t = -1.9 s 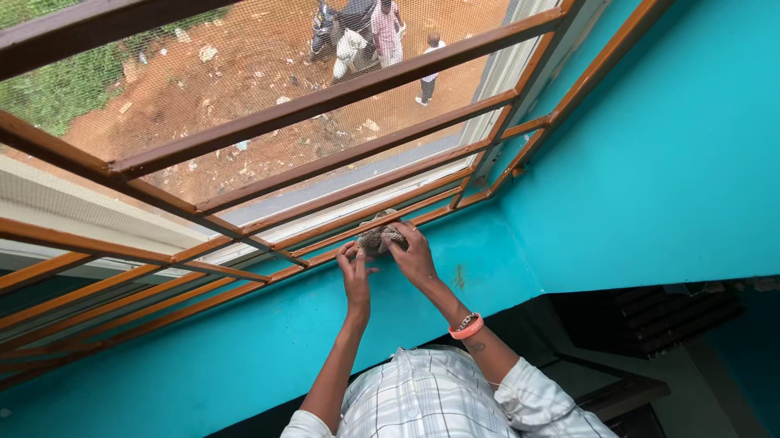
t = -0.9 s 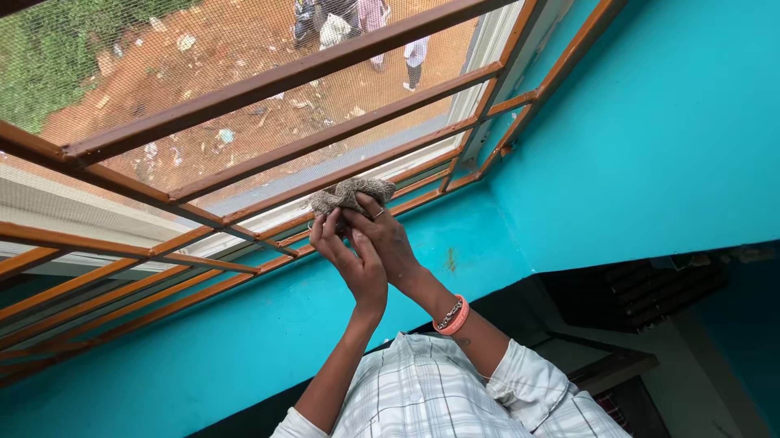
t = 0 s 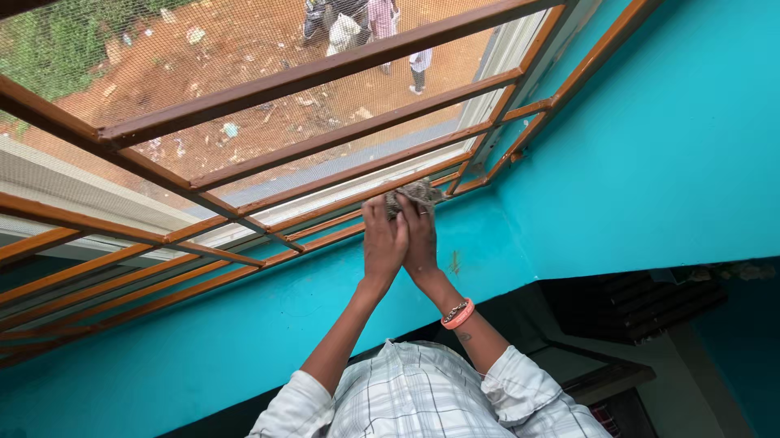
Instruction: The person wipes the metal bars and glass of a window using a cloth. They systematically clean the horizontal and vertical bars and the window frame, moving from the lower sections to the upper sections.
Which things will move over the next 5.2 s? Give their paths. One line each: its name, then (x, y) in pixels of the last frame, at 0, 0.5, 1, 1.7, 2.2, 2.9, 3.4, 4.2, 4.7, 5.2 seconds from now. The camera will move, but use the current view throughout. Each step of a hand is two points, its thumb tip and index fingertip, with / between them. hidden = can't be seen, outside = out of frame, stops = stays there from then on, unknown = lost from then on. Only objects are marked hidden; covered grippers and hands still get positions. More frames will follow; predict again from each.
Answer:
small grey knitted cloth: (413, 197) (336, 224) (460, 186) (473, 173) (546, 100) (527, 105) (578, 35) (528, 99) (540, 38) (507, 110)
left hand: (400, 216)/(382, 191) (340, 246)/(316, 227) (460, 221)/(442, 177) (476, 212)/(468, 173) (514, 164)/(506, 105) (471, 164)/(460, 150) (470, 172)/(453, 140) (472, 184)/(453, 141) (474, 185)/(448, 143) (474, 186)/(449, 146)
right hand: (389, 222)/(397, 195) (335, 249)/(327, 222) (449, 204)/(458, 180) (457, 185)/(475, 166) (494, 125)/(527, 93) (518, 136)/(535, 90) (537, 64)/(595, 15) (525, 102)/(574, 39) (535, 37)/outside (500, 125)/(540, 73)

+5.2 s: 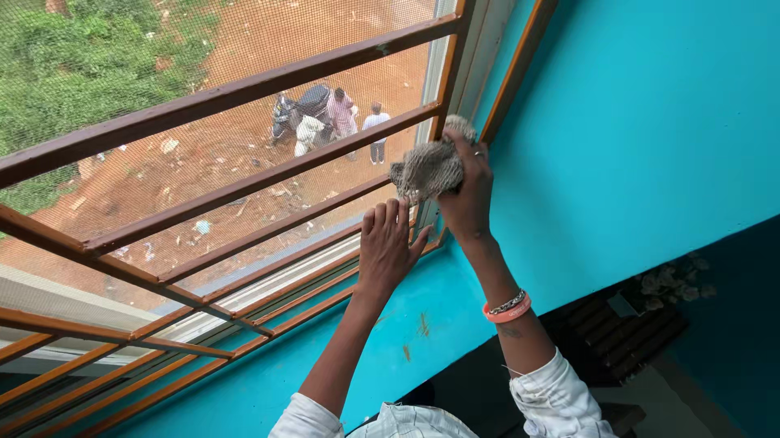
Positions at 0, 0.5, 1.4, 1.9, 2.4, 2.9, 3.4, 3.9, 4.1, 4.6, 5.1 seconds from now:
small grey knitted cloth: (431, 164) (450, 185) (423, 221) (495, 141) (463, 179) (495, 124) (498, 116) (522, 85) (497, 153) (468, 198) (469, 213)
left hand: (429, 229)/(400, 199) (419, 226)/(400, 194) (401, 229)/(397, 194) (398, 223)/(394, 196) (401, 227)/(392, 200) (402, 226)/(392, 202) (407, 225)/(399, 199) (473, 204)/(464, 159) (476, 201)/(456, 161) (487, 242)/(462, 214) (459, 223)/(465, 218)
right hand: (431, 176)/(447, 133) (433, 205)/(441, 167) (423, 223)/(420, 202) (472, 152)/(503, 112) (441, 193)/(480, 158) (464, 140)/(518, 91) (462, 124)/(528, 80) (474, 117)/(548, 56) (449, 173)/(507, 141) (456, 237)/(477, 214) (454, 231)/(482, 201)

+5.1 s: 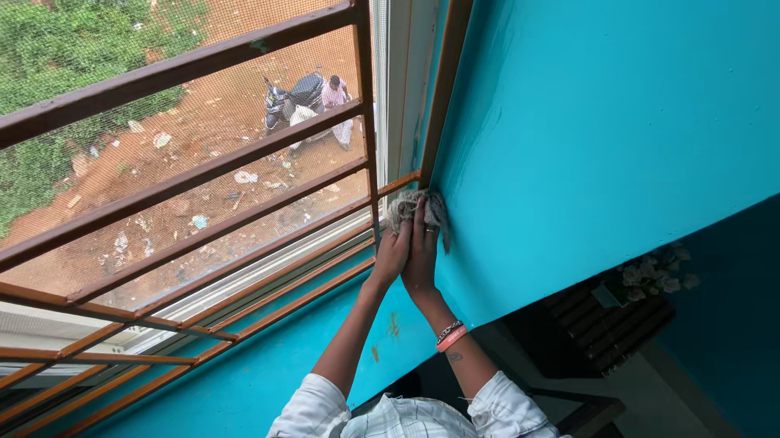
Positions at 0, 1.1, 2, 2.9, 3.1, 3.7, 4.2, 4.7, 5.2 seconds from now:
small grey knitted cloth: (414, 212) (412, 238) (405, 244) (330, 265) (286, 295) (275, 281) (253, 293) (260, 254) (225, 319)
left hand: (405, 221)/(415, 215) (414, 238)/(414, 236) (405, 259)/(396, 252) (318, 293)/(298, 274) (289, 319)/(261, 303) (263, 325)/(253, 296) (270, 332)/(249, 311) (256, 314)/(234, 287) (269, 344)/(255, 318)
right hand: (398, 230)/(422, 199) (399, 243)/(407, 221) (404, 261)/(404, 253) (323, 294)/(321, 268) (292, 323)/(284, 299) (260, 309)/(255, 281) (263, 317)/(238, 295) (231, 295)/(215, 263) (222, 350)/(179, 309)

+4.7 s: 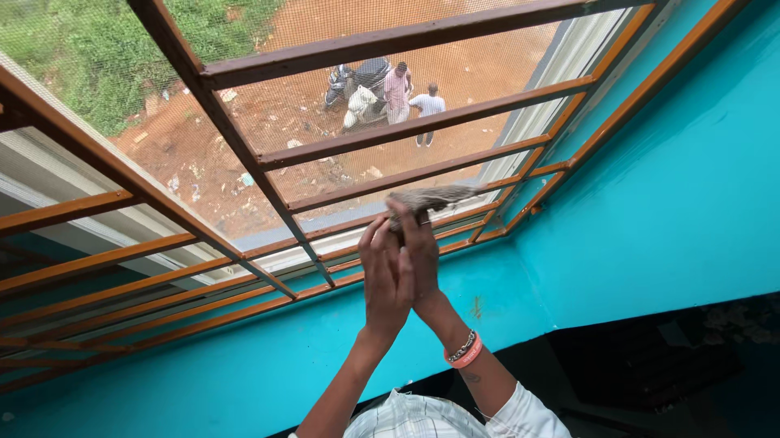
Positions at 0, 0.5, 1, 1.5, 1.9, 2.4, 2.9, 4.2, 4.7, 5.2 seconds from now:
small grey knitted cloth: (424, 203) (360, 254) (509, 178) (615, 58) (633, 39) (463, 103) (170, 198) (563, 63) outside (571, 153)
left hand: (403, 256)/(389, 226) (374, 290)/(358, 264) (488, 233)/(497, 209) (615, 106)/(617, 89) (625, 105)/(627, 81) (475, 160)/(463, 112) (218, 222)/(131, 190) (541, 149)/(549, 102) (763, 7)/outside (587, 167)/(582, 139)
right hand: (384, 233)/(386, 199) (382, 278)/(367, 230) (560, 176)/(593, 143) (617, 62)/(687, 22) (639, 48)/(707, 6) (461, 119)/(496, 55) (246, 149)/(182, 105) (566, 54)/outside outside (557, 153)/(587, 127)

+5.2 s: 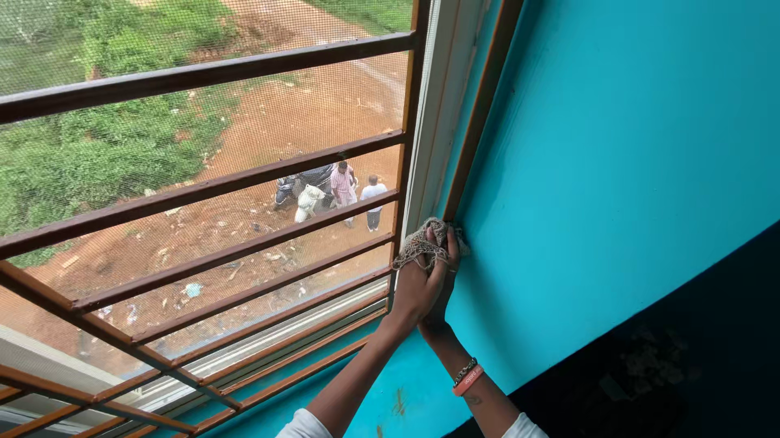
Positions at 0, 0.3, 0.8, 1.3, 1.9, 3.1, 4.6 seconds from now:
small grey knitted cloth: (429, 242) (430, 235) (339, 277) (251, 338) (226, 393) (109, 393) (87, 419)
left hand: (444, 254)/(440, 228) (448, 255)/(444, 229) (360, 305)/(346, 276) (279, 353)/(271, 332) (245, 399)/(239, 380) (152, 403)/(133, 386) (101, 436)/(100, 411)
right hand: (417, 244)/(436, 218) (414, 290)/(427, 268) (319, 309)/(330, 273) (254, 365)/(262, 324) (237, 403)/(247, 373) (128, 411)/(125, 389) outside/(85, 424)

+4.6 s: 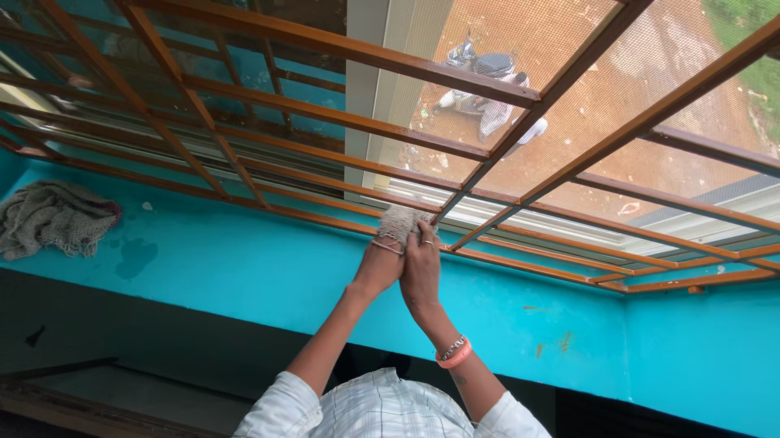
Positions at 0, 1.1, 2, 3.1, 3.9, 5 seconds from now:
small grey knitted cloth: (400, 226) (287, 196) (328, 216) (214, 173) (282, 230) (349, 231)
left hand: (402, 245)/(406, 226) (301, 218)/(292, 197) (320, 239)/(328, 222) (193, 180)/(223, 171) (287, 243)/(289, 232) (353, 239)/(358, 239)
right hand: (405, 251)/(405, 232) (301, 233)/(288, 206) (316, 228)/(326, 209) (204, 197)/(204, 181) (283, 239)/(294, 217) (351, 239)/(362, 226)

